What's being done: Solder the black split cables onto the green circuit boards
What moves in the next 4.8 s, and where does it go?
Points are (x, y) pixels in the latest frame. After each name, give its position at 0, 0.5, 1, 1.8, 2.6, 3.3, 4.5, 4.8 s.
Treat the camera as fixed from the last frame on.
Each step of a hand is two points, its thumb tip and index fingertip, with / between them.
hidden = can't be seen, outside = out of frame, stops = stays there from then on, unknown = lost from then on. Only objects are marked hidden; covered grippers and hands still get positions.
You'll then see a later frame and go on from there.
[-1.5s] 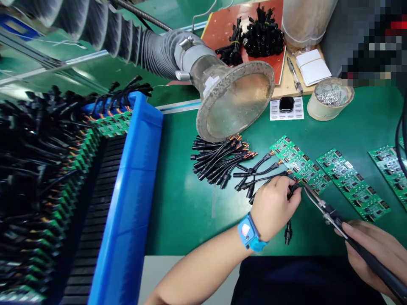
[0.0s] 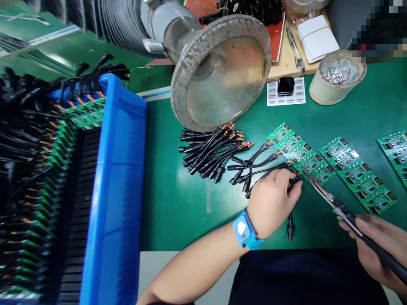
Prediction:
black soldering iron with solder feed tube: (356, 226) (353, 228) (351, 233) (352, 235) (354, 227) (351, 232) (361, 213) (364, 208)
left hand: (298, 184)/(295, 181) (297, 184)/(295, 181) (297, 184)/(295, 180) (296, 183)/(297, 177) (297, 181)/(296, 173) (297, 182)/(295, 171) (297, 182)/(297, 173) (295, 185)/(298, 174)
right hand: (356, 239)/(351, 225) (351, 235)/(349, 220) (349, 237)/(346, 221) (350, 237)/(346, 223) (353, 239)/(347, 222) (344, 235)/(345, 215) unknown

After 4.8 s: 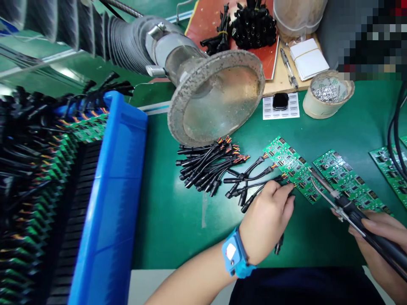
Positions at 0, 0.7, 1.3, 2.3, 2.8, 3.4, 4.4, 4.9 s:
black soldering iron with solder feed tube: (361, 224) (349, 216) hidden (346, 235) (344, 234) (348, 235) (343, 222) (345, 233)
black split cable: (283, 217) (276, 183) (282, 194) (285, 191) hidden hidden hidden (279, 191)
left hand: (291, 198)/(295, 186) (282, 193)/(286, 184) (286, 190)/(285, 187) (288, 189)/(285, 187) (287, 187)/(285, 188) (286, 187)/(285, 189) (288, 191)/(292, 185) (285, 191)/(289, 186)
right hand: (351, 236)/(358, 226) (330, 213)/(330, 196) unknown

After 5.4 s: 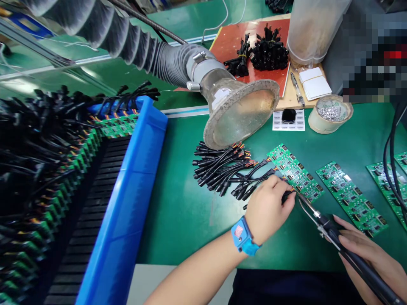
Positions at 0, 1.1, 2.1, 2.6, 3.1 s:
black split cable: (286, 197) (287, 197) (273, 200) (265, 202) (265, 202)
black split cable: hidden hidden hidden (221, 160) (281, 204)
left hand: (292, 194)/(292, 192) (292, 194)/(291, 192) (294, 198)/(292, 190) (224, 160)/(223, 156) (280, 202)/(289, 200)

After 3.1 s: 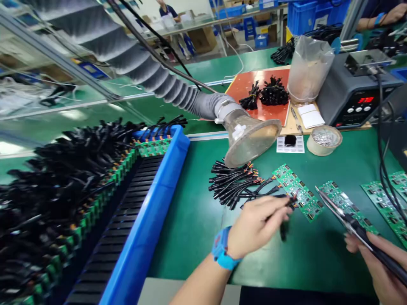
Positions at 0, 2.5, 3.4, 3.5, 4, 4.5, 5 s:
black split cable: (285, 213) (297, 225) (301, 221) stops
left hand: (284, 211)/(292, 210) (301, 226)/(304, 217) stops

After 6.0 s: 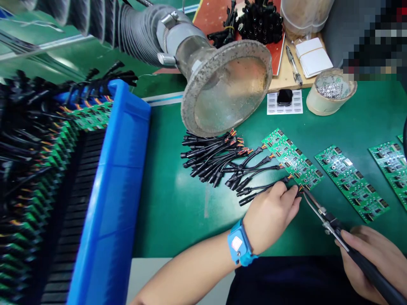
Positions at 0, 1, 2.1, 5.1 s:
black soldering iron with solder feed tube: (345, 242) (343, 239) (343, 238) (354, 243)
black split cable: (297, 195) (286, 187) (285, 186) (293, 189)
right hand: (342, 252)/(335, 235) (344, 248)/(339, 232) (340, 249)/(338, 233) (353, 252)/(354, 244)

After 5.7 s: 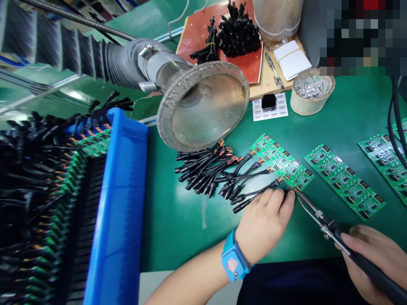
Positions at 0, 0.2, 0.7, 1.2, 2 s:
black soldering iron with solder feed tube: (345, 244) (343, 242) (356, 218) (340, 210) (355, 245)
left hand: (286, 206)/(293, 193) (286, 206)/(294, 194) (289, 205)/(293, 192) (291, 203)/(298, 196) (294, 195)/(295, 198)
right hand: (343, 255)/(341, 240) (345, 253)/(344, 240) (349, 232)/(351, 219) (316, 200)/(317, 182) (368, 256)/(354, 246)

